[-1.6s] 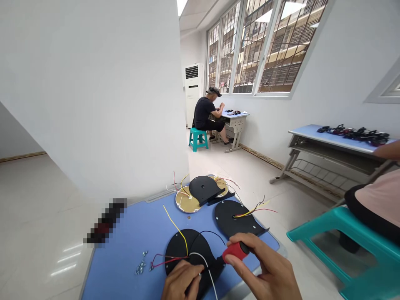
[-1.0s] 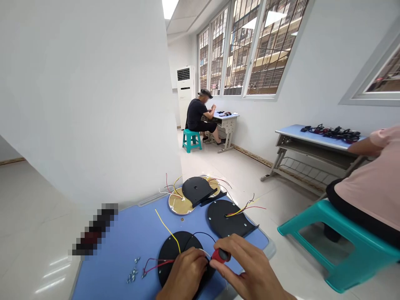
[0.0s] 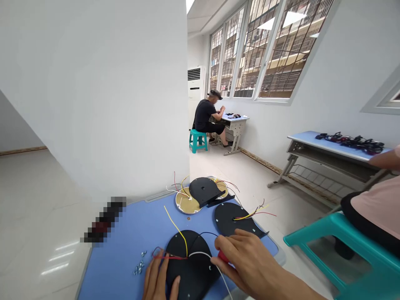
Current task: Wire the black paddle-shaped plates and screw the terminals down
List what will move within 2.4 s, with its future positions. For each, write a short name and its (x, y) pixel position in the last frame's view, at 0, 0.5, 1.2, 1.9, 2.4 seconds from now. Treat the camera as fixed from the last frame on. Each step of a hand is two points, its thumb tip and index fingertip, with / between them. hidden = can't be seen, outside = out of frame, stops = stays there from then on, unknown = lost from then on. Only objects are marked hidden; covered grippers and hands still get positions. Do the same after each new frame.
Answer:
red and black screwdriver: (223, 257) (220, 265) (218, 268) (219, 261) (219, 267)
left hand: (171, 275)/(170, 255) (186, 258)/(181, 234) (187, 257)/(187, 238) stops
right hand: (217, 255)/(221, 260) (216, 260)/(215, 265) (218, 262)/(214, 270) (215, 254)/(222, 262) (216, 259)/(218, 269)

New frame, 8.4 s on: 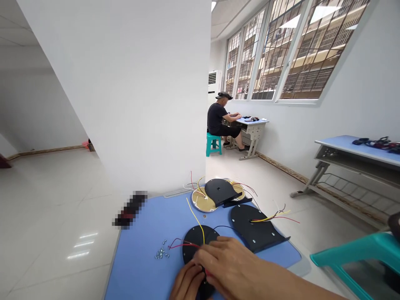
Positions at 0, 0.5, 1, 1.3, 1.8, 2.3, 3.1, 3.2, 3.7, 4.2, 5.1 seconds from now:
red and black screwdriver: (208, 272) (205, 270) (221, 246) (224, 240) (210, 234) (204, 233) (207, 233) (207, 233) (189, 239) (181, 234) (183, 235)
small silver screw: hidden hidden hidden hidden hidden (174, 239) (187, 245) (187, 245) hidden hidden hidden
right hand: (204, 274)/(201, 267) (203, 273)/(202, 269) (217, 249)/(211, 247) (222, 241)/(215, 240) (207, 236)/(201, 237) (202, 234)/(197, 236) (204, 235)/(200, 234) (204, 237)/(199, 236) (190, 239)/(186, 239) (176, 236)/(180, 230) (177, 238)/(179, 230)

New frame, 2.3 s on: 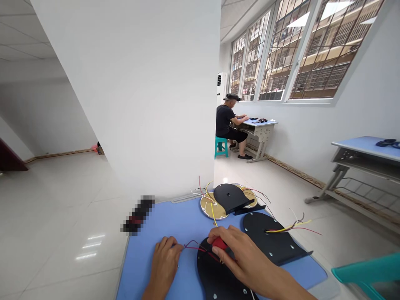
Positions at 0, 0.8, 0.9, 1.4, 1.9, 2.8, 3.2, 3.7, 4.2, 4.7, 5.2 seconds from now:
red and black screwdriver: (217, 244) (221, 245) (221, 245) (201, 249) (193, 243) (194, 244) (195, 245) stops
small silver screw: (184, 247) (198, 255) (197, 255) hidden hidden hidden hidden hidden hidden hidden hidden
left hand: (175, 248)/(184, 249) (195, 256)/(198, 256) (196, 256)/(199, 256) (197, 253)/(201, 252) (203, 263)/(199, 247) (204, 263)/(202, 251) stops
right hand: (216, 245)/(210, 247) (218, 247)/(213, 245) (218, 249)/(212, 247) (202, 250)/(197, 250) (187, 245)/(191, 239) (188, 248)/(190, 240) (190, 246)/(192, 237) (191, 243)/(194, 241) (195, 248)/(196, 245) (194, 246)/(194, 241) (197, 247)/(193, 244)

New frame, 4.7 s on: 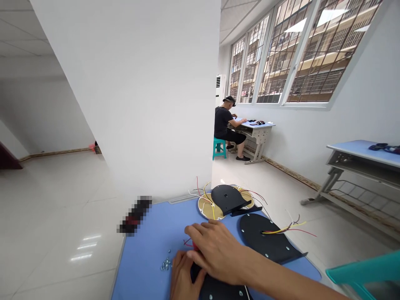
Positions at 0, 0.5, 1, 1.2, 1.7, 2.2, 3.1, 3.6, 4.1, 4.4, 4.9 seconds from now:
red and black screwdriver: (196, 247) (195, 246) (205, 247) (203, 248) (221, 229) (226, 238) (220, 233) (207, 221) (205, 219) (208, 221) (208, 222)
small silver screw: hidden hidden hidden hidden (181, 259) (197, 250) (208, 234) hidden hidden hidden hidden
left hand: (200, 266)/(201, 255) (200, 266)/(200, 254) (178, 263)/(180, 256) (171, 267)/(175, 261) (179, 260)/(182, 259) (197, 250)/(197, 248) (203, 233)/(209, 233) (202, 236)/(208, 235) stops
right hand: (190, 247)/(190, 242) (193, 248)/(189, 245) (203, 250)/(198, 250) (202, 252)/(196, 253) (218, 229)/(213, 231) (226, 238)/(218, 241) (218, 235)/(213, 235) (207, 222)/(203, 219) (203, 220)/(200, 214) (204, 220)/(202, 215) (204, 221)/(204, 216)

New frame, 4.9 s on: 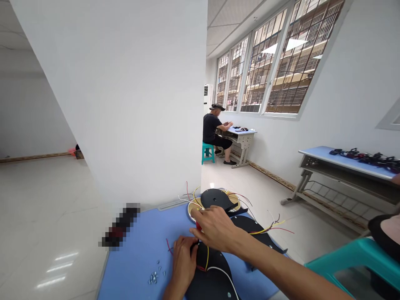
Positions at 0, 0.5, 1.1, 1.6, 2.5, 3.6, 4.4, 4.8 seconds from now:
red and black screwdriver: (199, 227) (198, 231) (198, 231) (198, 230) (219, 226) (238, 250) (259, 249) (263, 249)
small silver screw: hidden hidden hidden hidden (158, 248) (198, 261) (219, 253) (220, 249)
left hand: (193, 245)/(200, 242) (193, 245)/(199, 242) (192, 246)/(199, 242) (192, 246)/(200, 241) (157, 248)/(162, 248) (192, 261)/(197, 262) (214, 252)/(221, 255) (216, 249)/(222, 251)
right hand: (194, 227)/(194, 222) (194, 229)/(192, 223) (193, 228)/(193, 223) (196, 229)/(195, 226) (213, 225)/(212, 226) (230, 249)/(227, 250) (252, 250)/(248, 246) (257, 249)/(252, 246)

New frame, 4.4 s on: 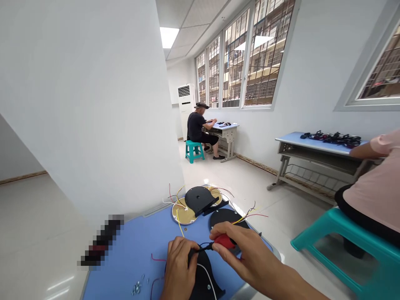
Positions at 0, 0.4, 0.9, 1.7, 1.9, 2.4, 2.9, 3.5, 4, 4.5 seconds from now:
red and black screwdriver: (221, 242) (226, 240) (224, 244) (204, 228) (200, 230) (199, 236) (199, 235) (200, 236) (201, 235) (199, 233)
right hand: (216, 243)/(213, 241) (220, 242)/(217, 240) (218, 244)/(216, 243) (198, 230)/(197, 224) (195, 230)/(193, 223) (195, 234)/(196, 232) (197, 236)/(193, 230) (198, 237)/(193, 231) (197, 237)/(198, 233) (199, 235)/(194, 231)

